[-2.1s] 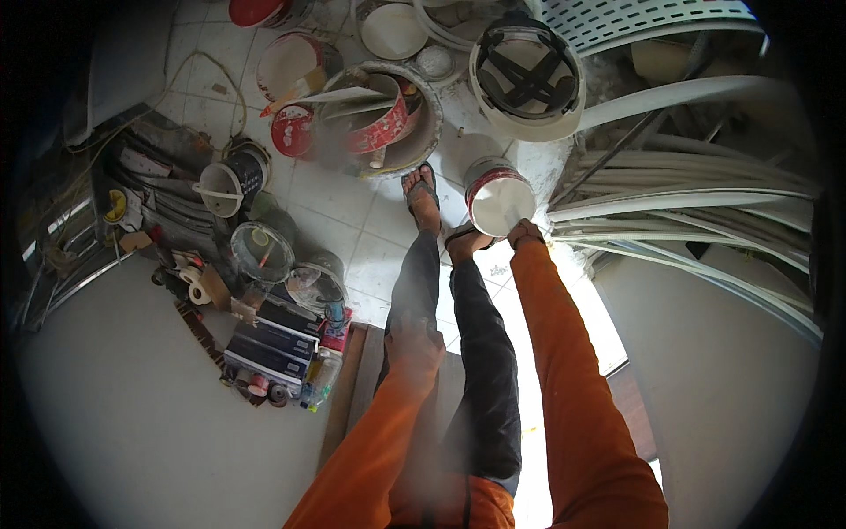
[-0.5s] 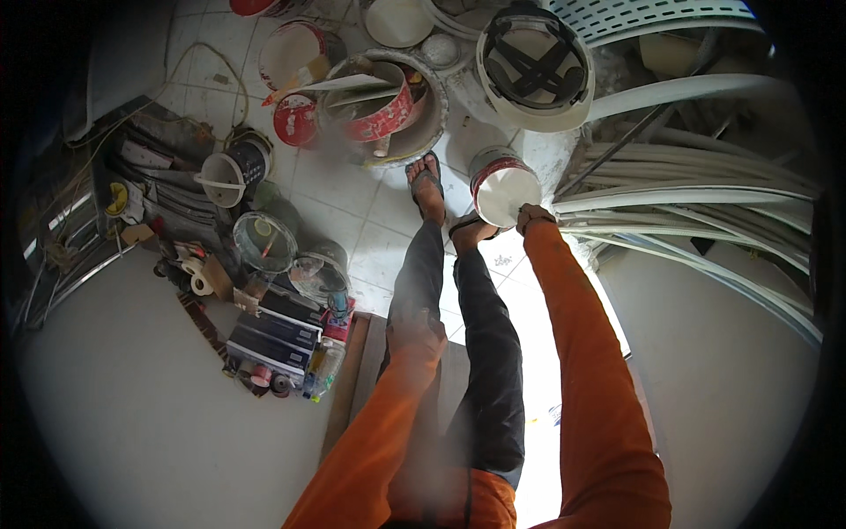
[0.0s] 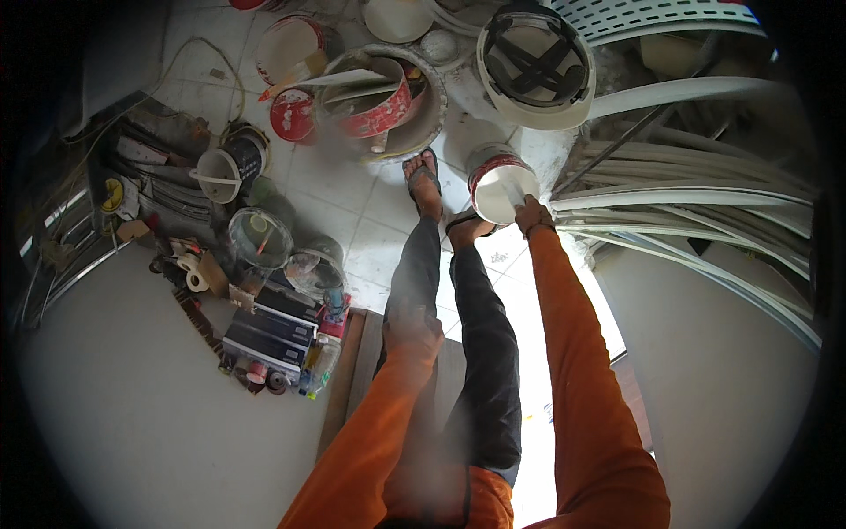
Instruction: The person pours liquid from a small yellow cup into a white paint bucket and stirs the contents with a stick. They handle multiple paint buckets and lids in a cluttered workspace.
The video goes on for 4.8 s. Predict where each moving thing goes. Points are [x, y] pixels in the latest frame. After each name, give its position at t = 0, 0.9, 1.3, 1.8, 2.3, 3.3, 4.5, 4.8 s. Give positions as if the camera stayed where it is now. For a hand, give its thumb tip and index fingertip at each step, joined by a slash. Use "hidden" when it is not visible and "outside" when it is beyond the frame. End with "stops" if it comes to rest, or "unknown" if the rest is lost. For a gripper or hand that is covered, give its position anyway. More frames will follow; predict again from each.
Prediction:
flat stirring stick: [514, 193] [502, 199] [515, 189] [516, 208] [528, 207] [482, 210] [496, 202] [505, 197]

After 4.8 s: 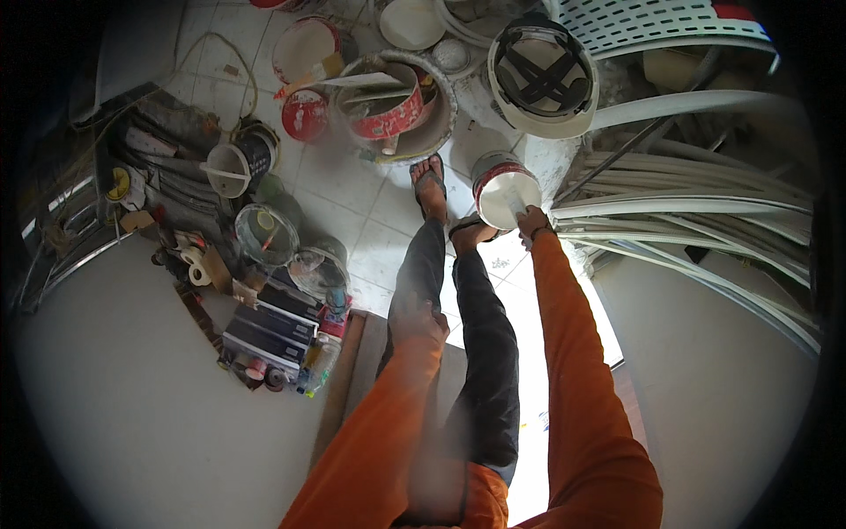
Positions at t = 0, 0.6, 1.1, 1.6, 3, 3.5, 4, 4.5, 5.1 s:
flat stirring stick: [516, 202] [518, 202] [509, 207] [515, 191] [518, 209] [527, 218] [534, 206] [519, 192] [521, 203]
left hand: [437, 312]/[429, 302] [444, 308]/[434, 298] [440, 304]/[432, 295] [428, 295]/[418, 286] [438, 319]/[427, 302] [440, 322]/[426, 300] [439, 318]/[426, 298] [428, 330]/[423, 321] [436, 352]/[442, 344]
right hand: [520, 217]/[523, 221] [522, 218]/[526, 221] [503, 221]/[511, 213] [503, 200]/[502, 199] [522, 221]/[529, 215] [531, 220]/[534, 219] [527, 226]/[533, 225] [523, 215]/[525, 210] [532, 223]/[532, 213]

